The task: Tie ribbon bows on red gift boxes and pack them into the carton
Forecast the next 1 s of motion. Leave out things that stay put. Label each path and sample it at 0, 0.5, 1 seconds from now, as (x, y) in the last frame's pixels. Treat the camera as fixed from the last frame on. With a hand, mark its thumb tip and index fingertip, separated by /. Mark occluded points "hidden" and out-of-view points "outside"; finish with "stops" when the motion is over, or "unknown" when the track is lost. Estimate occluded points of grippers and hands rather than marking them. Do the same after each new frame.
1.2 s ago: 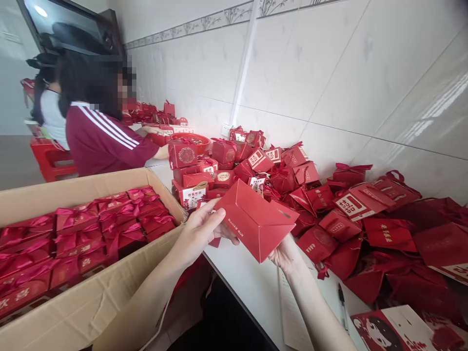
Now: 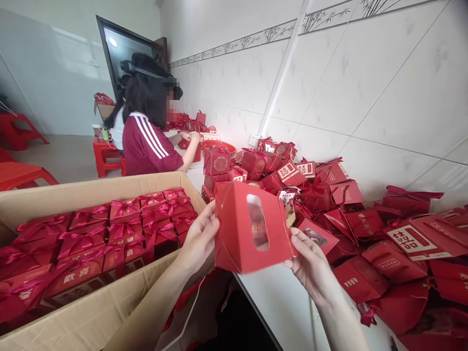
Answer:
red gift bag with window and gold handle: (252, 227) (289, 261) (258, 258)
left hand: (220, 217)/(226, 197) (263, 305)/(257, 224) (232, 237)/(243, 230)
right hand: (289, 238)/(286, 234) (304, 239)/(307, 236) (278, 223)/(274, 220)

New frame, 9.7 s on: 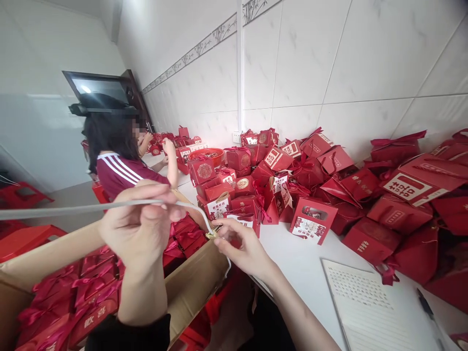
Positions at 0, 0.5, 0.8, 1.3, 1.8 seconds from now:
white cable with yellowish tape: (196, 209) (208, 199) (212, 189) (190, 203) (191, 202)
left hand: (166, 207)/(172, 189) (202, 192)/(210, 184) (201, 181)/(202, 172) outside/(147, 306) unknown
right hand: (216, 241)/(212, 226) (227, 234)/(228, 227) (225, 238)/(226, 229) (206, 224)/(206, 210) (209, 222)/(207, 211)

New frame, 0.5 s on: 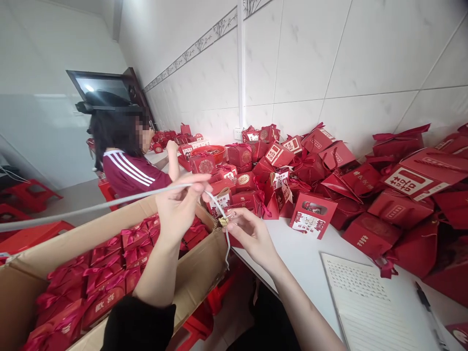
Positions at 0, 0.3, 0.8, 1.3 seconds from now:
white cable with yellowish tape: (209, 195) (213, 185) (192, 199) (193, 198)
left hand: (201, 184)/(209, 177) (200, 173)/(201, 165) outside/(151, 288) unknown
right hand: (226, 225)/(227, 219) (224, 229)/(225, 221) (206, 216)/(206, 203) (208, 213)/(207, 203)

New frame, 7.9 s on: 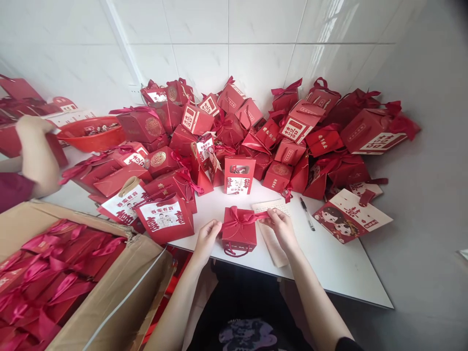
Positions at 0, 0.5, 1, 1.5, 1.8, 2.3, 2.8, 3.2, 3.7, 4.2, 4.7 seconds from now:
square red gift box with ribbon: (239, 230) (236, 230) (253, 233) (254, 235) (249, 242) (252, 249) (247, 258) (243, 244) (238, 240) (241, 241) (242, 243)
left hand: (221, 222)/(216, 234) (211, 222)/(204, 233) (184, 232)/(179, 244) (172, 208)/(173, 212) (161, 207)/(165, 217) (216, 172)/(223, 186) (229, 162)/(244, 165) (233, 219)/(239, 213) (228, 237)/(217, 244) (230, 246)/(221, 251) (231, 252)/(224, 257)
right hand: (268, 208)/(268, 218) (297, 212)/(296, 220) (321, 219)/(321, 224) (346, 202)/(344, 214) (350, 217)/(347, 232) (313, 183)/(313, 203) (273, 174)/(280, 196) (281, 250)/(289, 269) (254, 234)/(257, 241) (254, 234)/(260, 239) (255, 236)/(262, 241)

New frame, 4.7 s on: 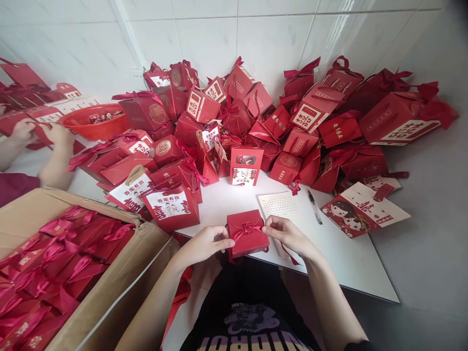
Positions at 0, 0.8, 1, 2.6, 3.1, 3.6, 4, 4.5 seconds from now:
left hand: (236, 241)/(229, 246) (233, 235)/(221, 244) (231, 235)/(220, 245) (226, 236)/(221, 246) (225, 234)/(224, 243) (229, 234)/(227, 243) (222, 227)/(216, 238) (222, 222)/(217, 236)

